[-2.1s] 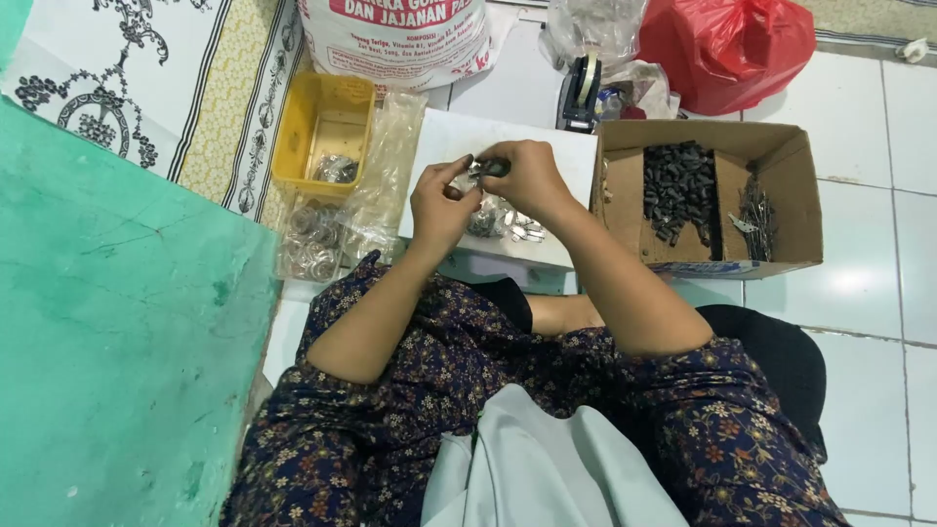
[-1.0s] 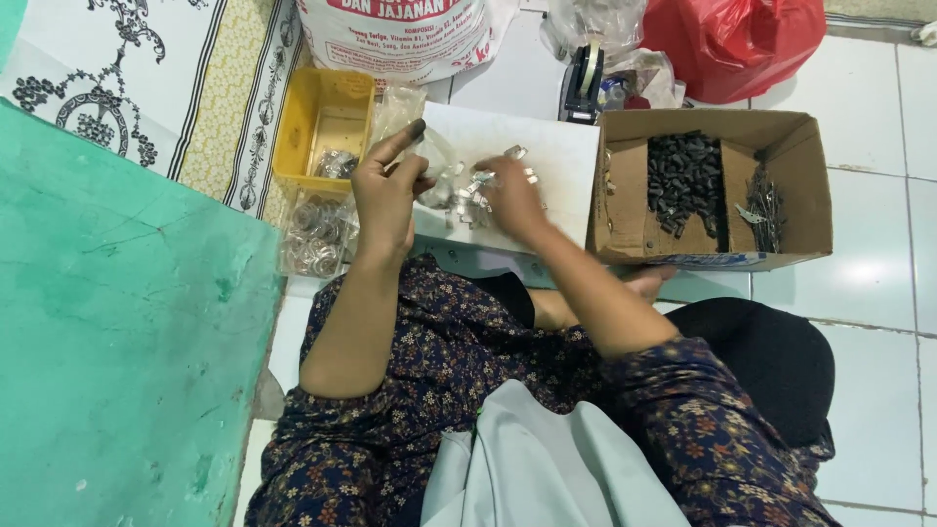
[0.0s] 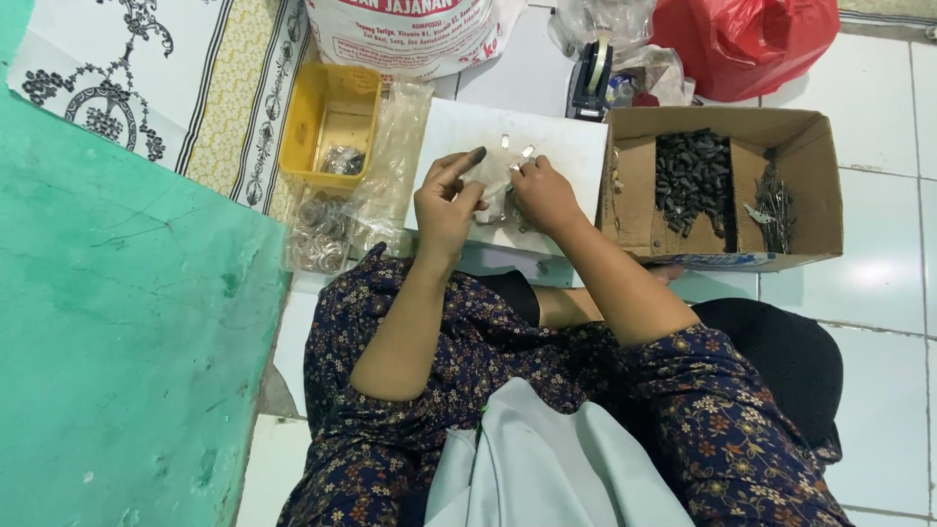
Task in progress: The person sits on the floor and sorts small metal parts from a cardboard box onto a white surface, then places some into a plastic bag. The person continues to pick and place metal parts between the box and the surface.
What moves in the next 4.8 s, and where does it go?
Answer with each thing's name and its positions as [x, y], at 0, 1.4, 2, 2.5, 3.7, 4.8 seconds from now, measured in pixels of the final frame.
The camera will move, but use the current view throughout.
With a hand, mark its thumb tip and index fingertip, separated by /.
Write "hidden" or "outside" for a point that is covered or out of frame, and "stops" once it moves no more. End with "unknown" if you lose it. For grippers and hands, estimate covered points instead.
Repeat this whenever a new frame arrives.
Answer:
small clear plastic bag: [490, 193] [486, 192] [481, 186] [462, 181] [483, 192] [475, 197]
pile of small shiny metal parts: [521, 187] [519, 217] [522, 191] [511, 191] [517, 208] hidden
left hand: [480, 188]/[481, 149] [486, 176]/[468, 143] [465, 174]/[456, 145] [446, 174]/[435, 143] [488, 179]/[473, 148] [461, 175]/[455, 148]
right hand: [521, 189]/[520, 184] [487, 170]/[474, 157] [536, 229]/[534, 187] [505, 215]/[510, 175] [497, 135]/[499, 123] [478, 171]/[461, 155]

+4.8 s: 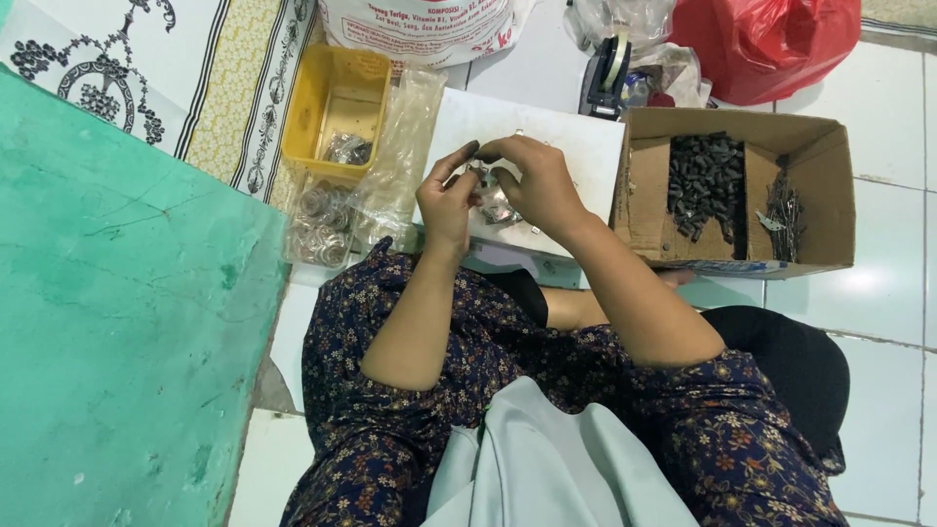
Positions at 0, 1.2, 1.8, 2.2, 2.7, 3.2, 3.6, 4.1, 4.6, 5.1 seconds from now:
small clear plastic bag: [492, 196] [479, 176] [475, 175] [477, 187] [498, 184] [511, 190] [510, 189] [507, 194] [491, 191] [500, 194]
left hand: [479, 173]/[474, 144] [470, 178]/[461, 140] [461, 173]/[450, 138] [466, 174]/[458, 141] [489, 183]/[487, 147] [500, 182]/[494, 146] [492, 176]/[483, 144] [486, 172]/[475, 141] [476, 172]/[465, 143] [478, 173]/[471, 145]
right hand: [496, 170]/[480, 153] [531, 200]/[530, 184] [486, 178]/[505, 125] [495, 222]/[492, 180] [539, 210]/[533, 198] [546, 205]/[535, 195] [549, 167]/[549, 146] [504, 163]/[503, 135] [548, 213]/[548, 178] [531, 212]/[524, 201]

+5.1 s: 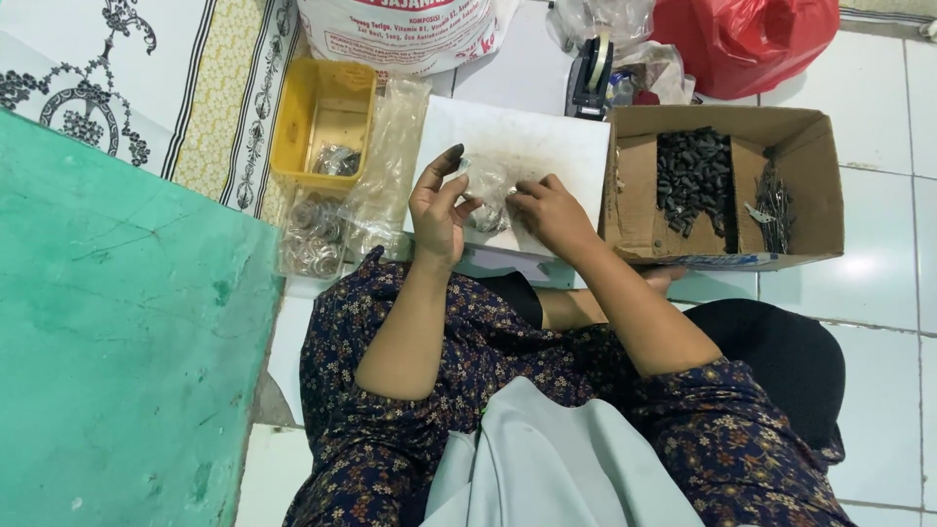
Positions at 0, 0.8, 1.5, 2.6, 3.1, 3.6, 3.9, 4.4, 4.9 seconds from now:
small clear plastic bag: [488, 196] [481, 194] [484, 192] [507, 195] [509, 194] [504, 192] [505, 194] [507, 199] [525, 204]
left hand: [464, 177]/[457, 149] [460, 174]/[449, 146] [460, 172]/[444, 154] [481, 178]/[482, 174] [486, 179]/[477, 159] [477, 176]/[471, 159] [478, 177]/[473, 161] [479, 181]/[476, 173] [500, 194]/[491, 206]
right hand: [520, 213]/[513, 203] [521, 152]/[516, 129] [543, 182]/[533, 156] [535, 210]/[534, 197] [493, 161]/[499, 138] [546, 210]/[543, 196] [550, 217]/[550, 202] [505, 184]/[513, 158] [533, 186]/[538, 157]

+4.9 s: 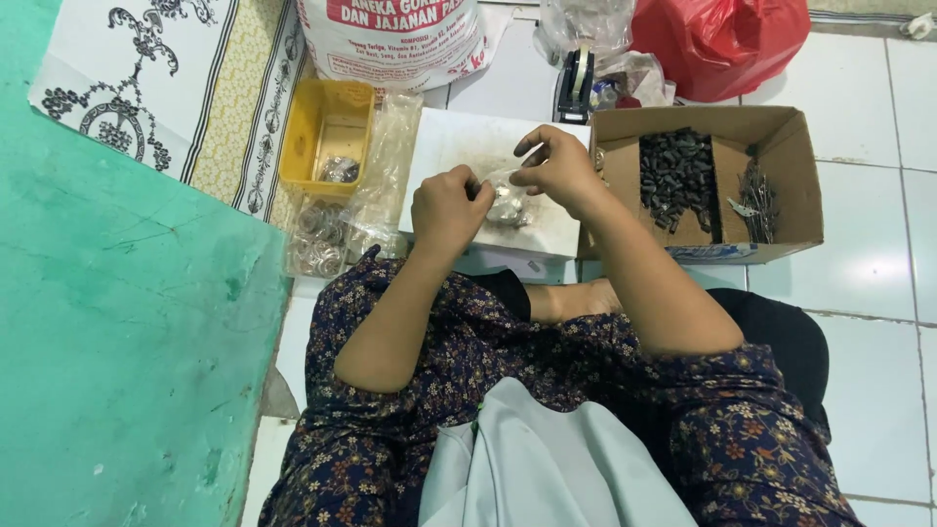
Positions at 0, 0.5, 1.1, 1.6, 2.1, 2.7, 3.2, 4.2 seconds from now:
small clear plastic bag: [507, 196] [508, 193] [512, 195] [512, 182] [513, 178] [510, 184] [513, 186] [515, 195]
left hand: [482, 187]/[474, 198] [481, 169]/[478, 159] [479, 164]/[485, 151] [519, 239]/[496, 201] [528, 221]/[492, 189] [499, 145]/[467, 123] [492, 152]/[490, 135] [505, 168]/[494, 144]
right hand: [514, 180]/[518, 154] [531, 154]/[524, 157] [540, 184]/[540, 173] [516, 166]/[525, 144] [532, 149]/[538, 145] [514, 140]/[517, 134] [539, 135]/[531, 118] [521, 162]/[525, 141]

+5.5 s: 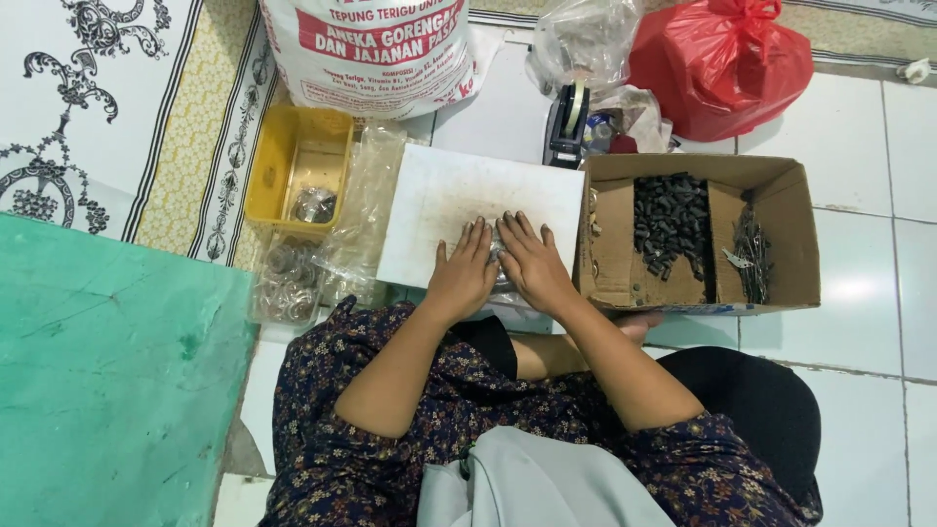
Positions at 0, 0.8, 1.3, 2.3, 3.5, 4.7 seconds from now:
left hand: [495, 263]/[490, 229] [475, 245]/[468, 223] [478, 246]/[478, 240] [483, 247]/[482, 226] stops
right hand: [501, 254]/[495, 223] [513, 235]/[514, 220] [522, 249]/[516, 235] [588, 132]/[602, 137] [576, 168]/[587, 162] [509, 227]/[512, 225]

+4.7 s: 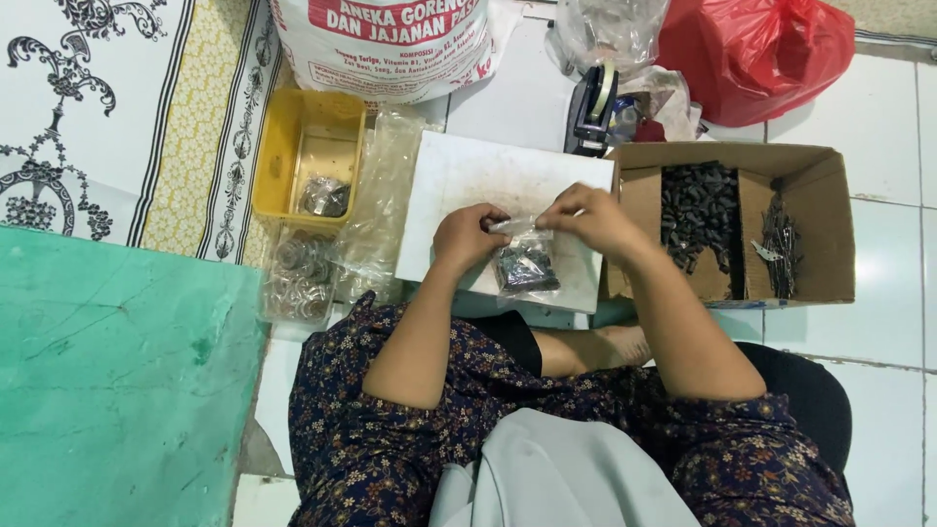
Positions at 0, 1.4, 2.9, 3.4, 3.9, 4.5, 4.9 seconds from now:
small clear plastic bag: [524, 256] [523, 258] [537, 244] [527, 256] [534, 234] [547, 230] [540, 241]
left hand: [507, 244]/[504, 220] [509, 243]/[505, 219] [512, 271]/[526, 239] [525, 254]/[513, 221] [516, 222]/[499, 195] [527, 217]/[513, 217] [537, 235]/[508, 208]
right hand: [541, 225]/[543, 222] [520, 236]/[524, 230] [573, 248]/[553, 218] [539, 252]/[531, 230] [544, 222]/[557, 213] [560, 240]/[565, 216] [547, 244]/[554, 213]

